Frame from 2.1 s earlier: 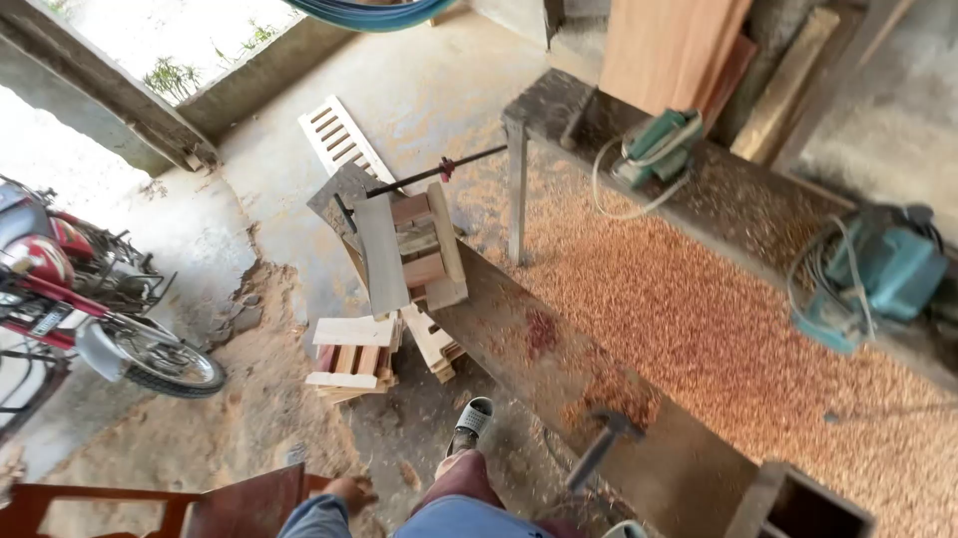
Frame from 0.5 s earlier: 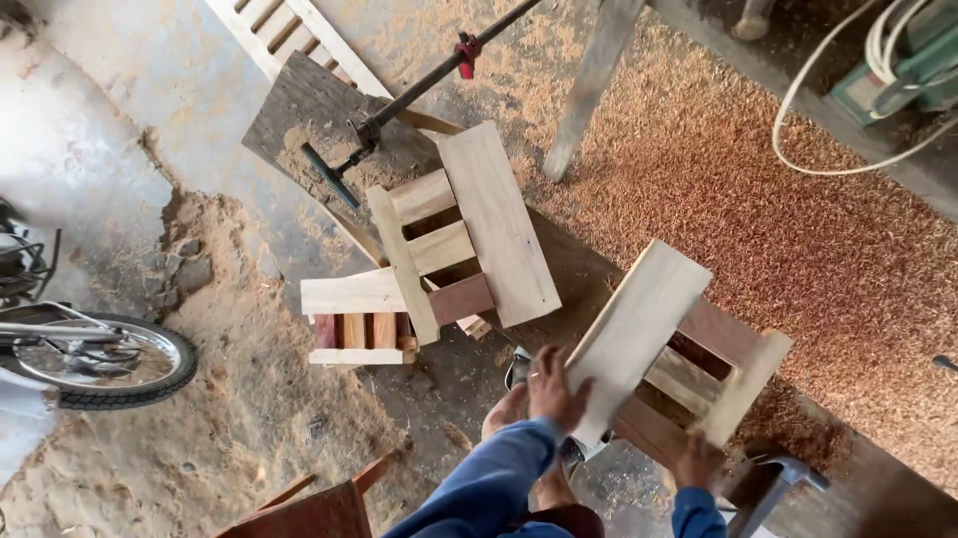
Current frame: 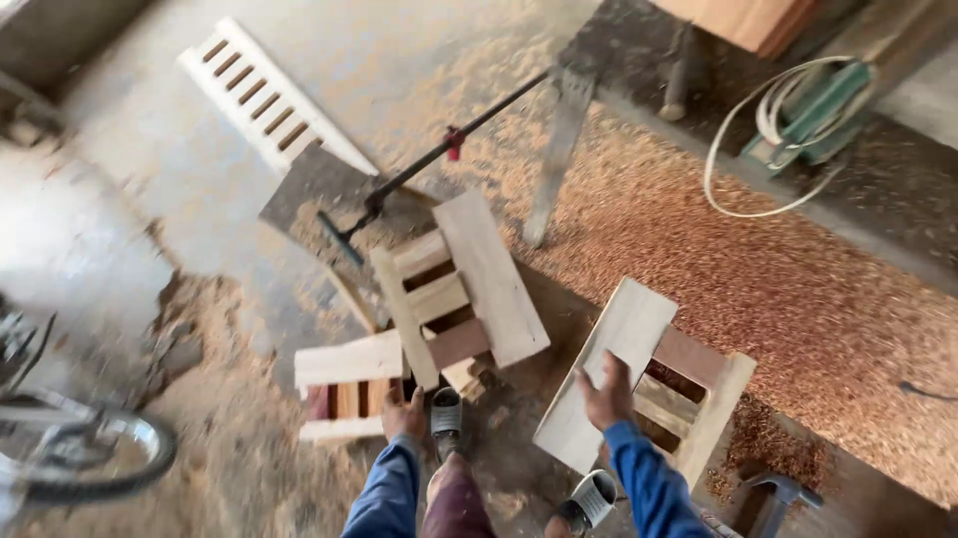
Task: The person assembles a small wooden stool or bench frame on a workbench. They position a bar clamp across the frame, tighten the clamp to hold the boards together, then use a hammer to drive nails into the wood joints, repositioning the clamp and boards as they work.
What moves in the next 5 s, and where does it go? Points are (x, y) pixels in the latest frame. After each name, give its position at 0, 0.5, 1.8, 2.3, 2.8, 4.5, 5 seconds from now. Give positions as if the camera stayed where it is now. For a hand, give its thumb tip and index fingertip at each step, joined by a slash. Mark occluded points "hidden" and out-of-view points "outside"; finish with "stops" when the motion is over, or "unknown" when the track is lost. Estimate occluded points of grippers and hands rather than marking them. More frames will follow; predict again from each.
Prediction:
pipe clamp with red jaw: (443, 148) (443, 148) (453, 145) (464, 170) (478, 228) hidden hidden
slatted wooden frame with beige board: (457, 291) (458, 298) (628, 63) stops
left hand: (421, 383)/(393, 385) (413, 336)/(408, 353) (403, 223)/(380, 178) (423, 233)/(411, 235) (444, 295)/(446, 309) outside (445, 380)/(459, 382)
right hand: (576, 367)/(606, 346) (530, 344)/(530, 330) (608, 397)/(621, 391) unknown

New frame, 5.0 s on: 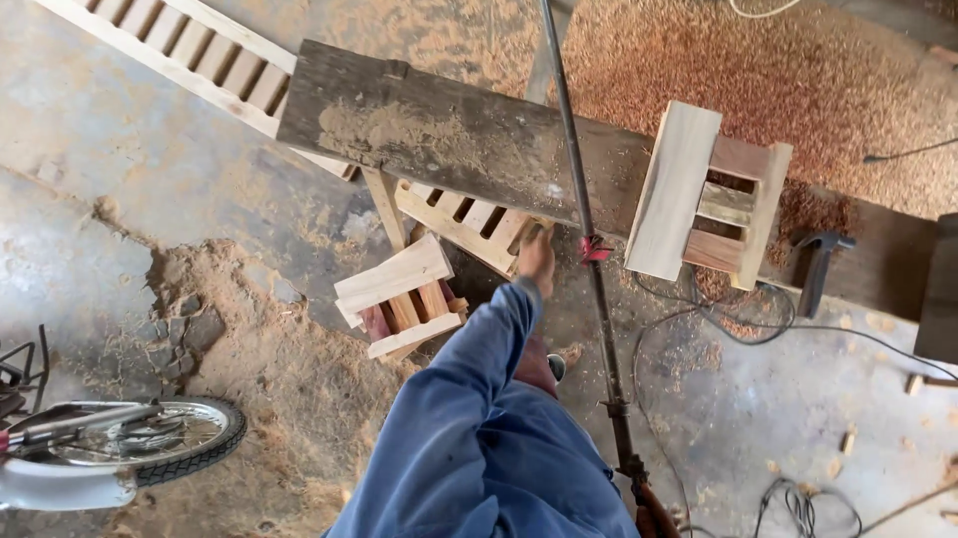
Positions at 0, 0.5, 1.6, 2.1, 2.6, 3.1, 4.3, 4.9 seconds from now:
pipe clamp with red jaw: hidden (578, 265) (644, 362) outside outside outside (664, 198) (640, 184)
left hand: (548, 230)/(553, 232) (587, 210)/(583, 234) (653, 298)/(654, 301) (704, 455)/(661, 383) unknown

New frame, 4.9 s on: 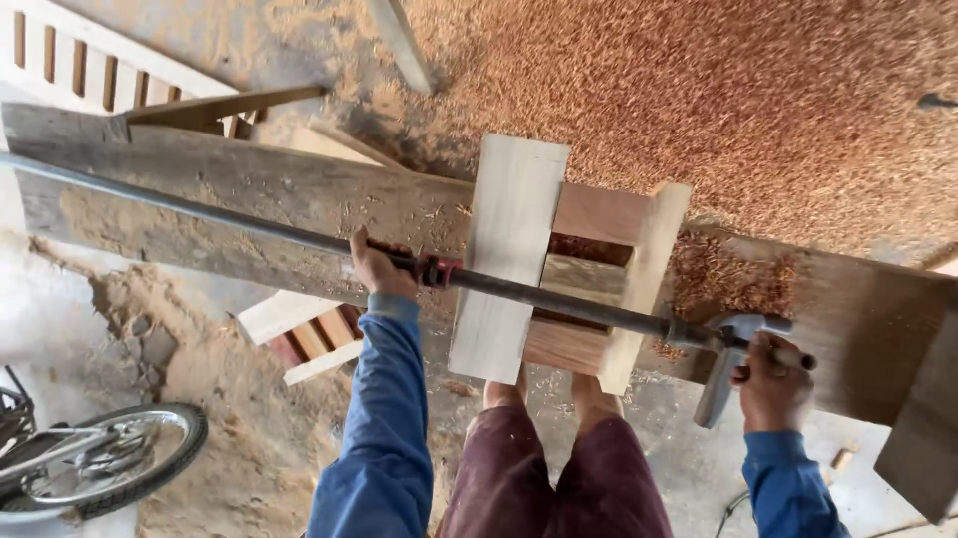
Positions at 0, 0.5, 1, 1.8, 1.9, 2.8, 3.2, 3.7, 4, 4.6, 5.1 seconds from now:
pipe clamp with red jaw: (442, 273) (421, 247) (366, 232) (429, 242) (430, 244) (410, 231) (418, 232) (404, 232) (434, 234) (421, 231) (425, 234)
left hand: (353, 229)/(368, 243) (333, 196)/(348, 213) (286, 151)/(297, 175) (379, 160)/(378, 181) (378, 162)/(379, 183) (361, 165)/(367, 187) (378, 175)/(373, 191) (378, 174)/(372, 187) (374, 173)/(366, 181) (376, 177)/(370, 184) (385, 177)/(376, 180)
right hand: (755, 339)/(752, 340) (670, 365)/(695, 340) (577, 391)/(596, 383) (637, 438)/(629, 436) (641, 438)/(638, 435) (617, 400)/(616, 403) (612, 403)/(608, 402) (660, 423)/(684, 413) (646, 425)/(653, 395) (648, 407)/(640, 400) (650, 407)/(632, 407)

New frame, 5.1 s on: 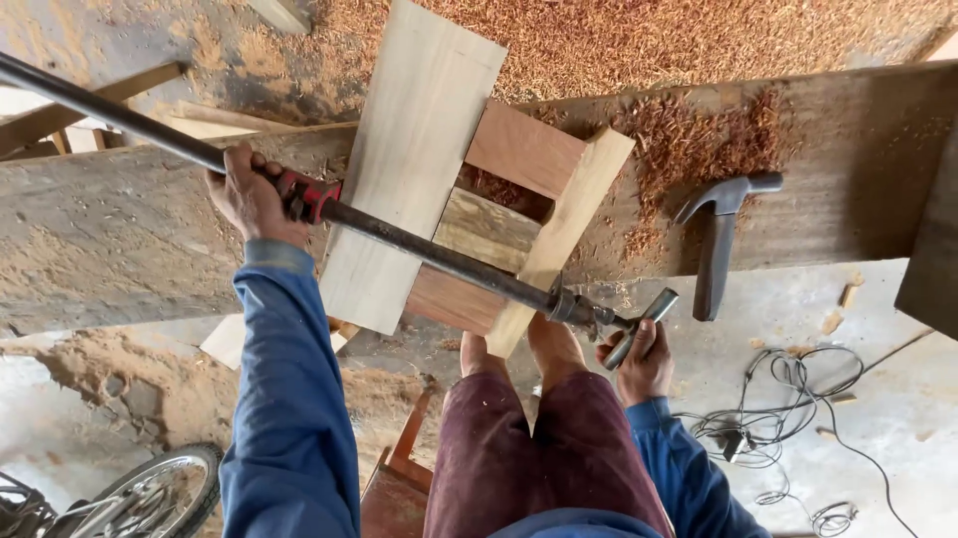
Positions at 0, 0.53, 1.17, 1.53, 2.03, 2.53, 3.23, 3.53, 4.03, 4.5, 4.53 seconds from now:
pipe clamp with red jaw: (319, 203) (314, 201) (308, 194) (305, 192) (309, 191) (312, 195) (310, 190) (311, 188) (305, 188) (317, 183) (319, 183)
slatted wooden frame with whitish board: (472, 194) (472, 194) (473, 203) (466, 214) (481, 216) (484, 226) (468, 217) (469, 211) (464, 210) (463, 199) (467, 197)
left hand: (243, 146)/(234, 154) (245, 143)/(238, 148) (548, 300)/(538, 238) (531, 294)/(520, 246) (528, 298)/(532, 256) (525, 304)/(538, 262) (519, 299)/(524, 256) (522, 300)/(526, 255) (517, 298)/(525, 254) (529, 296)/(530, 251) (530, 298)/(531, 252)
right hand: (647, 319)/(627, 324) (652, 324)/(622, 344) (631, 340)/(603, 358) (607, 343)/(582, 360) (579, 390)/(607, 350) (600, 350)/(618, 330) (592, 347)/(624, 328) (567, 375)/(582, 333) (594, 328)/(581, 341) (619, 319)/(588, 330) (616, 316)/(589, 331)

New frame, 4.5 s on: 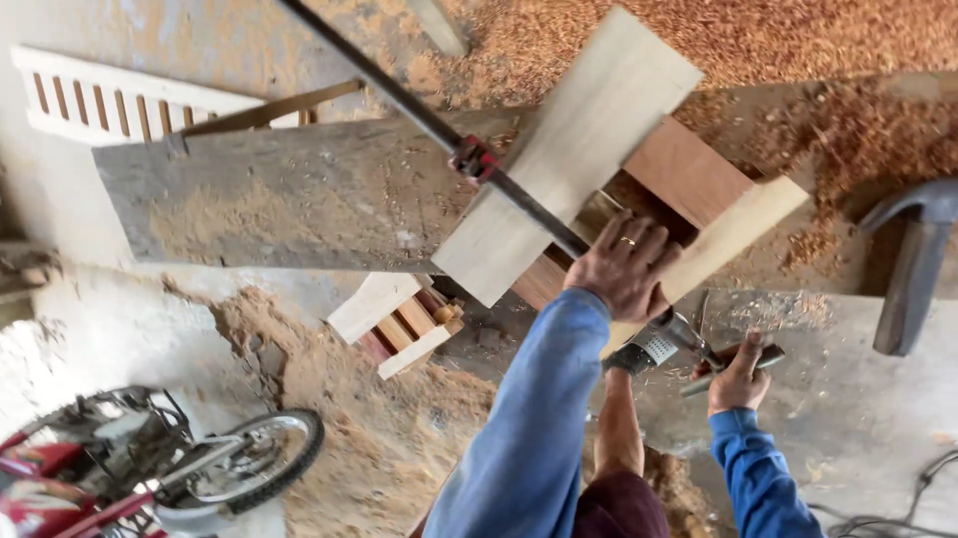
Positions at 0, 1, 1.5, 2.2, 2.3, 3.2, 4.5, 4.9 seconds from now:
slatted wooden frame with whitish board: (611, 187) (597, 192) (574, 214) stops
claw hammer: (921, 254) (921, 254) (921, 254) (921, 254) (921, 254) (921, 254) (809, 242) (782, 256)
left hand: (667, 292)/(674, 245) (669, 302)/(685, 244) (691, 273)/(680, 208) (712, 264)/(707, 218) (701, 266)/(704, 231) (709, 249)/(707, 239) (677, 202)/(666, 192) (679, 201)/(666, 188)
right hand: (760, 339)/(722, 353) (735, 348)/(757, 367) outside outside outside (718, 249)/(704, 253) (809, 268)/(805, 250) (776, 272)/(782, 235)

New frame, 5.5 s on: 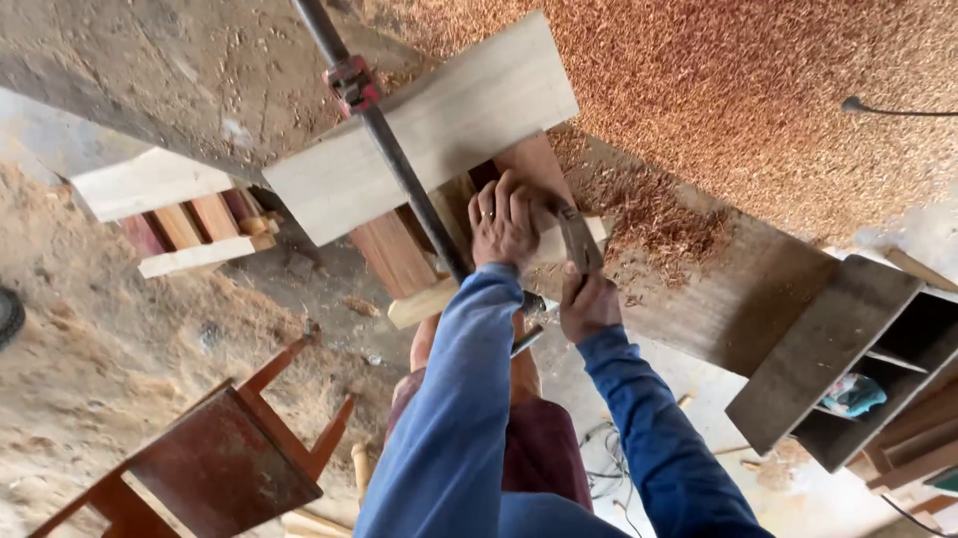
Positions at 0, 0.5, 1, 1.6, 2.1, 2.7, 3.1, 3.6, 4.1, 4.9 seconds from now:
claw hammer: (579, 247) (620, 301) (607, 278) (615, 262) (619, 289) (586, 286) (596, 290) (617, 317) (612, 360) (585, 322)
left hand: (531, 209)/(527, 190) (531, 205)/(529, 192) (529, 210)/(527, 192) (553, 240)/(554, 223) (553, 245)/(557, 236) (552, 243)/(553, 239) (551, 244)/(552, 238) (539, 240)/(547, 215) (535, 219)/(543, 204) (528, 230)/(544, 211)
right hand: (571, 267)/(581, 262) (593, 310)/(591, 306) (588, 292)/(582, 283) (599, 277)/(586, 301) (615, 307)/(595, 322) (577, 310)/(585, 291) (582, 311)/(578, 304) (597, 334)/(586, 311) (579, 345)/(582, 325) (572, 327)/(583, 313)

